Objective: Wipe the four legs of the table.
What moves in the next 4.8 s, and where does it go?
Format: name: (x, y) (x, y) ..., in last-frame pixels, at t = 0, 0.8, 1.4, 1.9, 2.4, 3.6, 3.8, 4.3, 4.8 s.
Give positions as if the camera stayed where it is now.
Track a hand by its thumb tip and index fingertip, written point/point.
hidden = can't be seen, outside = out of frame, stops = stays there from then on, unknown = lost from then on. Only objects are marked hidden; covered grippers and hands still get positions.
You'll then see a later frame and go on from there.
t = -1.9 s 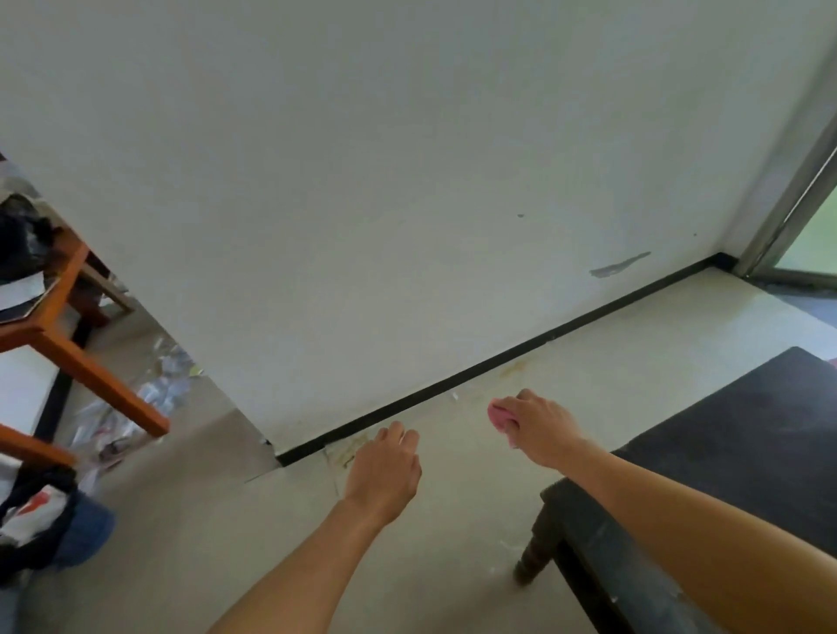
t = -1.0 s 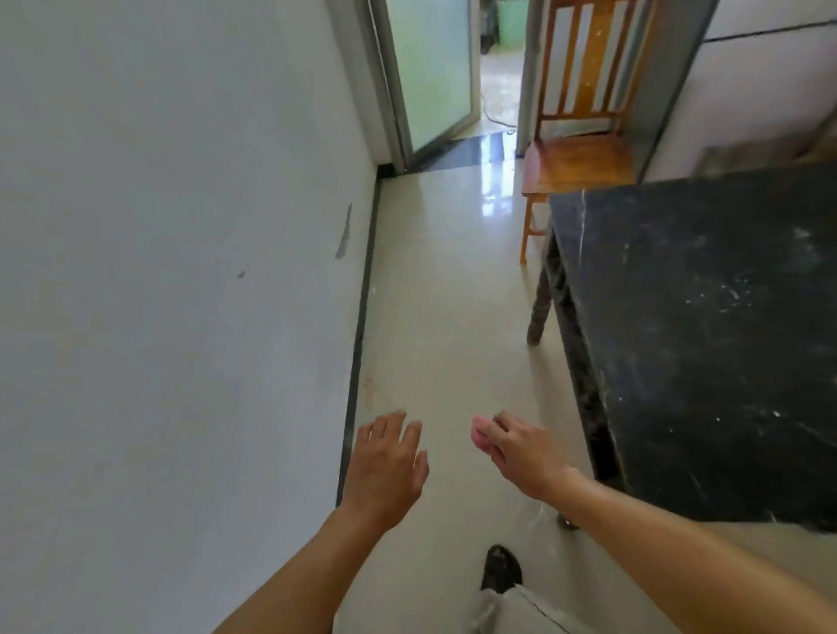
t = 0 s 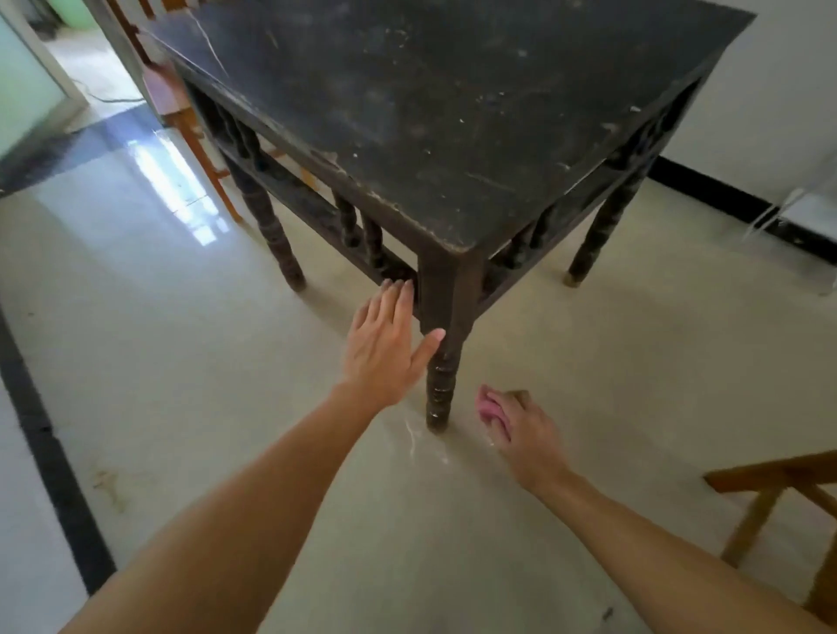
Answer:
pink cleaning cloth: (492, 410) (427, 362) (407, 380) (418, 382) (402, 385) (407, 407) (439, 398) (402, 410) (442, 403)
left hand: (440, 325)/(407, 282) (442, 322)/(417, 282) (440, 319)/(418, 291) (438, 320)/(418, 293) (439, 321)/(418, 296) (453, 341)/(418, 286) stops
right hand: (490, 418)/(482, 392) (426, 380)/(429, 364) (407, 394)/(409, 375) (414, 395)/(415, 378) (403, 395)/(404, 381) (411, 406)/(410, 396) (439, 398)/(437, 392) (406, 411)/(407, 401) (436, 405)/(441, 400)

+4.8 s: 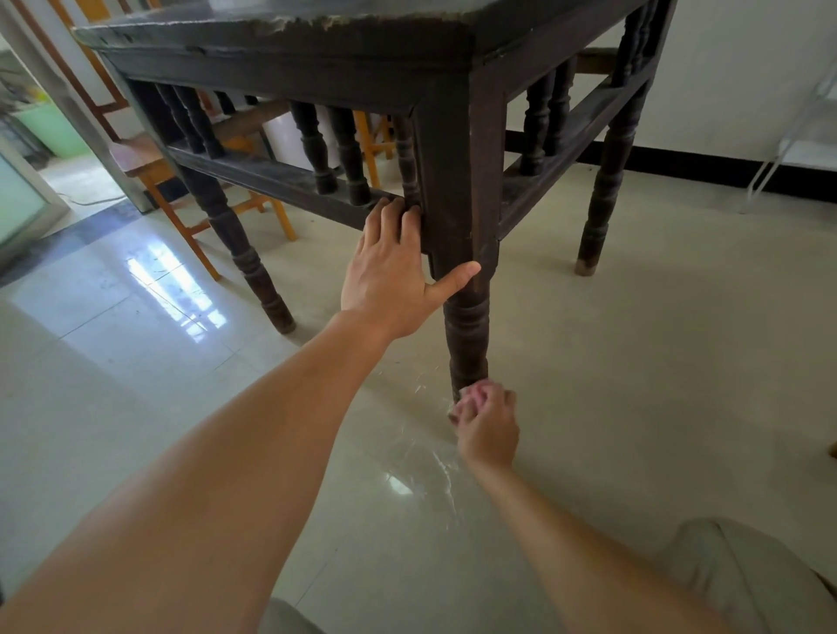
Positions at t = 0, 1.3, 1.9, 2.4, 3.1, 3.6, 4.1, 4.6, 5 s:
pink cleaning cloth: (475, 397) (484, 407) (506, 424) (504, 433) (503, 435) (511, 442) (487, 462) (432, 482) (475, 498)
left hand: (475, 259)/(415, 213) (482, 344)/(457, 317) (484, 349)/(460, 321) (481, 346)/(457, 318) (478, 368)/(462, 344) (478, 368)/(463, 346) (477, 369)/(463, 346) (478, 367)/(463, 344) (414, 423)/(405, 410)
right hand: (468, 401)/(473, 394) (476, 404)/(484, 400) (504, 418)/(512, 417) (504, 427)/(506, 430) (497, 435)/(504, 433) (510, 442)/(515, 439) (488, 462)/(484, 461) (435, 477)/(434, 474) (478, 498)/(471, 495)

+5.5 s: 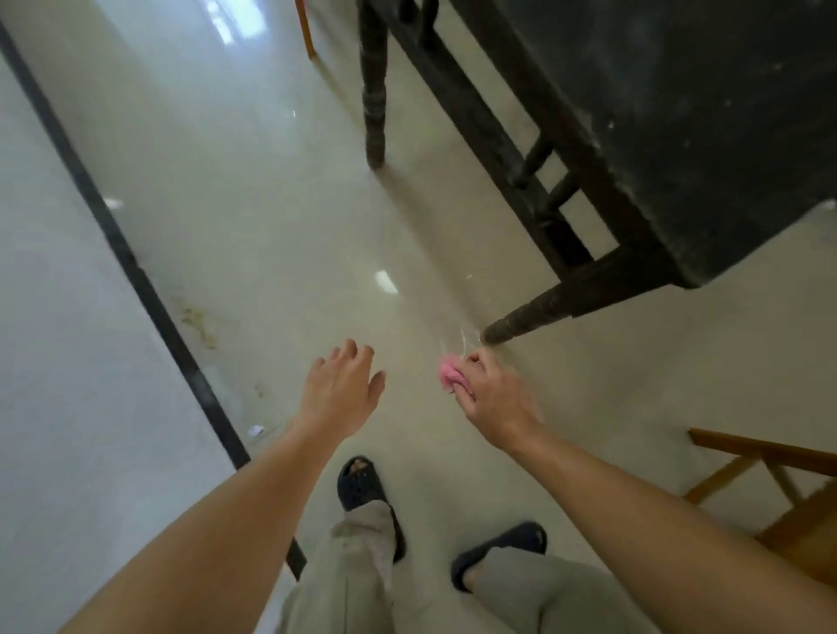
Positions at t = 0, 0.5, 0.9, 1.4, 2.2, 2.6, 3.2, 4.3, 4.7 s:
pink cleaning cloth: (452, 375) outside outside outside outside outside outside outside outside
left hand: (382, 366)/(368, 351) outside outside outside outside outside outside outside outside
right hand: (457, 387)/(458, 373) outside outside outside outside outside outside outside outside

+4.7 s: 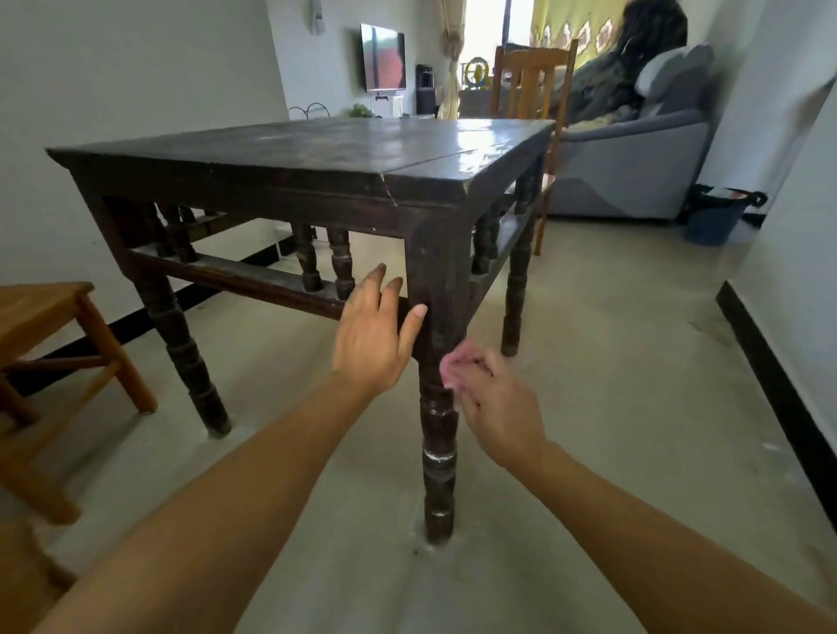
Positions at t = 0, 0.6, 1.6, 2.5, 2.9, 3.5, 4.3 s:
pink cleaning cloth: (456, 365) (463, 424) (403, 437) (442, 413) (427, 417) (492, 426) (492, 433)
left hand: (420, 301)/(397, 281) (433, 306)/(416, 308) (420, 324)/(407, 302) (420, 329)/(406, 299) (420, 330)/(403, 297) (444, 372)/(401, 320) (443, 375)/(392, 328)
right hand: (458, 384)/(449, 365) (452, 426)/(446, 425) (418, 458)/(404, 443) (451, 435)/(442, 411) (433, 443)/(426, 423) (490, 417)/(491, 403) (495, 429)/(499, 418)

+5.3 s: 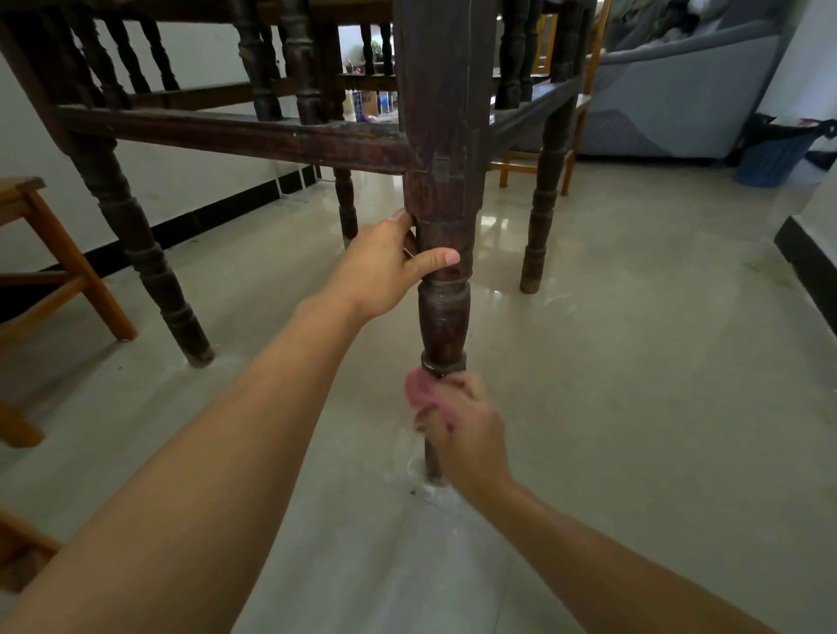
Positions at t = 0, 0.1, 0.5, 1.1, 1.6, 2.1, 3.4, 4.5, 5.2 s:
pink cleaning cloth: (426, 393) (473, 387) (403, 367) (466, 377) (504, 383) (523, 391) (500, 422) (452, 449) (423, 475)
left hand: (458, 249)/(437, 223) (460, 250)/(435, 224) (457, 252)/(424, 239) (468, 243)/(387, 142) (469, 229)/(385, 152) (468, 232)/(390, 169) (464, 229)/(388, 158) (462, 231)/(393, 179) (474, 257)/(398, 204)
right hand: (427, 403)/(416, 394) (473, 381)/(470, 376) (414, 385)/(399, 368) (458, 382)/(456, 366) (507, 384)/(510, 370) (529, 391)/(532, 381) (506, 420)/(505, 412) (446, 448)/(443, 440) (423, 473)/(419, 472)

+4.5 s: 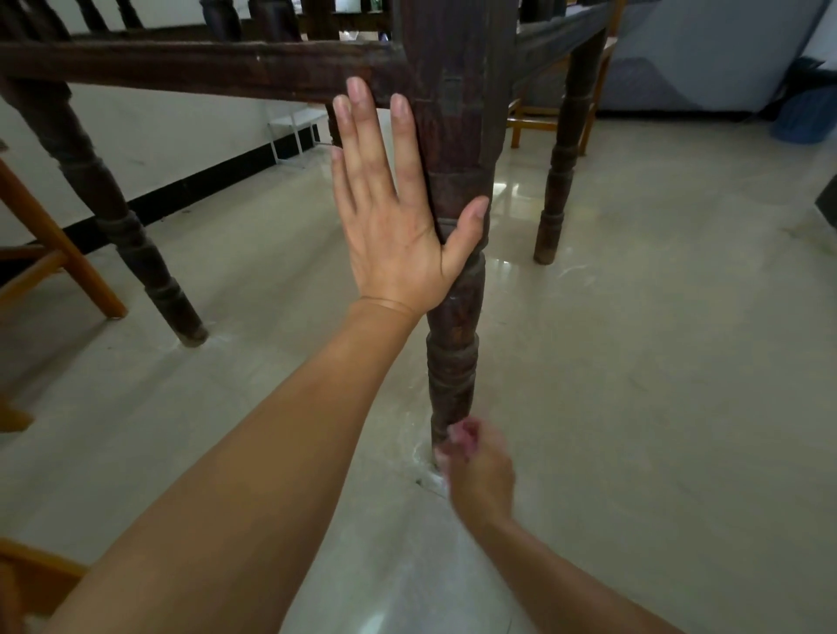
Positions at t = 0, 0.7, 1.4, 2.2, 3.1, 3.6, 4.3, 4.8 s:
pink cleaning cloth: (460, 439) (428, 466) (411, 495) (458, 468) (511, 605) outside hidden hidden
left hand: (477, 183)/(386, 114) (490, 217)/(393, 147) (493, 270)/(440, 200) (491, 267)/(438, 205) (473, 301)/(457, 216) (60, 379)/(161, 267) unknown
right hand: (454, 437)/(451, 429) (429, 465)/(424, 463) (414, 489)/(411, 478) (457, 467)/(458, 465) outside/(498, 625) unknown

